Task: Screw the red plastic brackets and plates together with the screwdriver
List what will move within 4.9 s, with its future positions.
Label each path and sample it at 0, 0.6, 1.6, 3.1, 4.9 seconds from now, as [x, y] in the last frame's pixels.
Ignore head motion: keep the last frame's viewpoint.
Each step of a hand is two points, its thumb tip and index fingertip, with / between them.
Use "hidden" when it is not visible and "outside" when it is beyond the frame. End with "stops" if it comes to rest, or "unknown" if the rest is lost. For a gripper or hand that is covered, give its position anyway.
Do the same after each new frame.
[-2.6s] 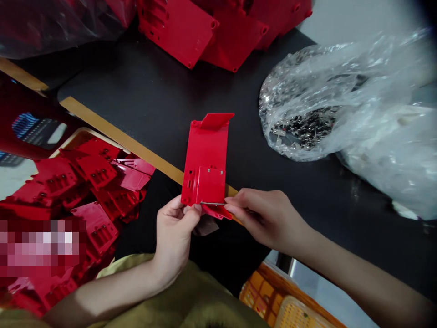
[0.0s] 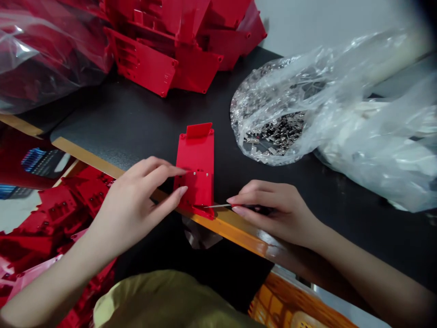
small screwdriver with blue and red handle: [237, 206] [232, 204] [229, 201] [171, 187] hidden
left hand: [185, 187]/[184, 177] [207, 206]/[210, 178] [201, 197]/[205, 172] [182, 199]/[187, 203] [180, 200]/[189, 199]
right hand: [236, 207]/[227, 204] [231, 207]/[225, 204] [221, 204]/[229, 205] unknown

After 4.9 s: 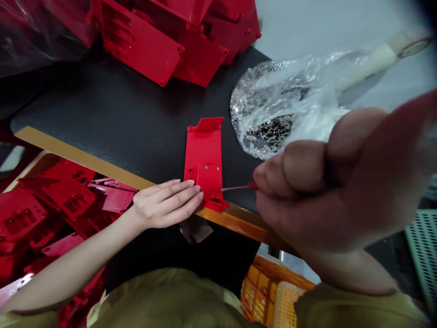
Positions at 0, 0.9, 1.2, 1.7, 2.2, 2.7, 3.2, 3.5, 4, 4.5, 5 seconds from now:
small screwdriver with blue and red handle: hidden [240, 187] [236, 187] [232, 186] [232, 182] [232, 199] [240, 185] [239, 187] [261, 211] [250, 197] [252, 198]

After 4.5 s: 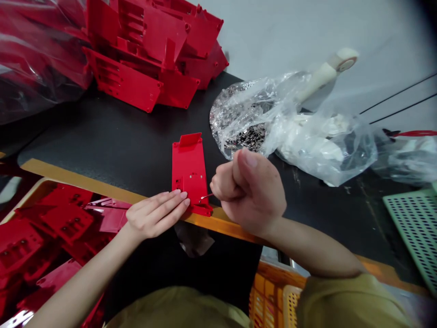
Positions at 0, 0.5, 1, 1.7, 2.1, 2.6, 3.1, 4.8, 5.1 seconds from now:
red plastic plate with flange: [189, 173] [190, 172] [190, 173] [190, 174] [190, 173] [188, 172] [150, 21] stops
red plastic plate with flange: [125, 82] [125, 82] [125, 82] [125, 82] [125, 82] [125, 82] [125, 82] [191, 144] [241, 198]
small screwdriver with blue and red handle: [210, 194] [209, 194] [203, 194] [201, 188] [200, 189] [203, 202] hidden hidden hidden
left hand: [178, 206]/[188, 201] [178, 206]/[188, 201] [179, 206]/[187, 201] [178, 206]/[187, 201] [178, 206]/[188, 202] [178, 207]/[188, 201] [187, 226]/[195, 210] [220, 148]/[215, 144] [277, 184]/[268, 179]
right hand: [237, 150]/[247, 200] [234, 152]/[245, 202] [225, 154]/[241, 205] [218, 151]/[242, 197] [210, 160]/[241, 198] [209, 134]/[229, 177] unknown

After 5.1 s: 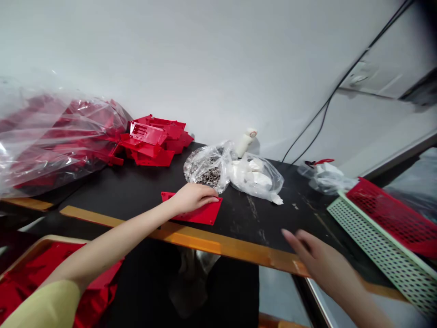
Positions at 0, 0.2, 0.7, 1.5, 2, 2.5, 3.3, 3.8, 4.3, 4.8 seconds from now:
red plastic plate with flange: [195, 210] [195, 206] [194, 201] [188, 207] [187, 206] [183, 208] [176, 202] [171, 200] [184, 193] [184, 217]
small metal contact clip: hidden hidden hidden [202, 179] [183, 196] [170, 201] [198, 176] [209, 185] [215, 186] [206, 193]
left hand: [217, 200]/[215, 200] [217, 195]/[214, 195] [183, 193]/[184, 196] [180, 228]/[172, 190] [174, 223]/[171, 190] [169, 223]/[170, 192] [162, 197]/[154, 193] [160, 184]/[145, 204] [168, 188]/[162, 189] [165, 208]/[168, 199]
right hand: [270, 227]/[288, 246] [233, 206]/[241, 213] [207, 182]/[208, 179] [202, 180]/[204, 180] [183, 198]/[181, 195] [173, 198]/[169, 204] [199, 173]/[203, 172] [209, 184]/[213, 183] [215, 183]/[218, 183] [194, 215]/[195, 216]

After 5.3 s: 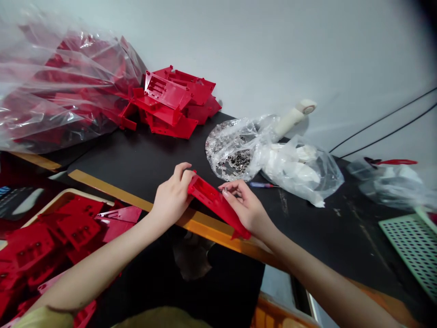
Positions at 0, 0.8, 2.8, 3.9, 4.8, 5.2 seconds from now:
small metal contact clip: [224, 190] [194, 182] [192, 200] stops
left hand: [190, 188]/[195, 177] [203, 213]/[191, 165] [201, 221]/[191, 171] [202, 217]/[194, 176] [202, 222]/[193, 169] [202, 235]/[195, 179]
right hand: [225, 189]/[225, 189] [197, 178]/[192, 183] unknown

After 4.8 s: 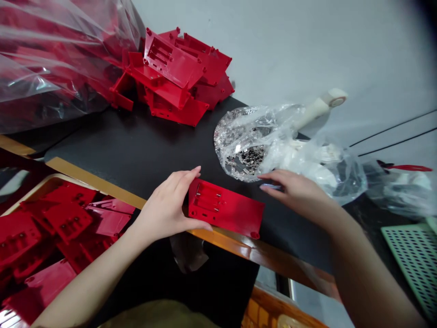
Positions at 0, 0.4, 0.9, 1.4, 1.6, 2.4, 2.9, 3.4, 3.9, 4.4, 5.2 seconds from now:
red plastic plate with flange: [226, 209] [232, 221] [230, 215] [229, 216] [224, 214] [216, 211] [206, 212] [220, 212] [215, 214] [214, 216] [211, 217]
small screwdriver with blue and red handle: [271, 187] [271, 187] [296, 232] hidden [296, 183] [226, 188] [235, 185] [245, 182] hidden hidden hidden
left hand: [213, 231]/[205, 166] [212, 246]/[206, 179] [210, 236]/[203, 181] [211, 241]/[202, 182] [211, 240]/[199, 188] [212, 240]/[198, 191] [206, 226]/[197, 198] [212, 243]/[196, 192] [210, 237]/[197, 192] [211, 234]/[197, 195] [209, 227]/[195, 196]
right hand: [260, 184]/[255, 180] [281, 195]/[269, 187] [299, 236]/[291, 224] [338, 169]/[313, 203] [300, 127]/[282, 163] [263, 152]/[254, 192] [231, 173]/[234, 211] [293, 107]/[271, 168] [239, 147]/[251, 181] [231, 149]/[248, 180] [216, 174]/[235, 197]

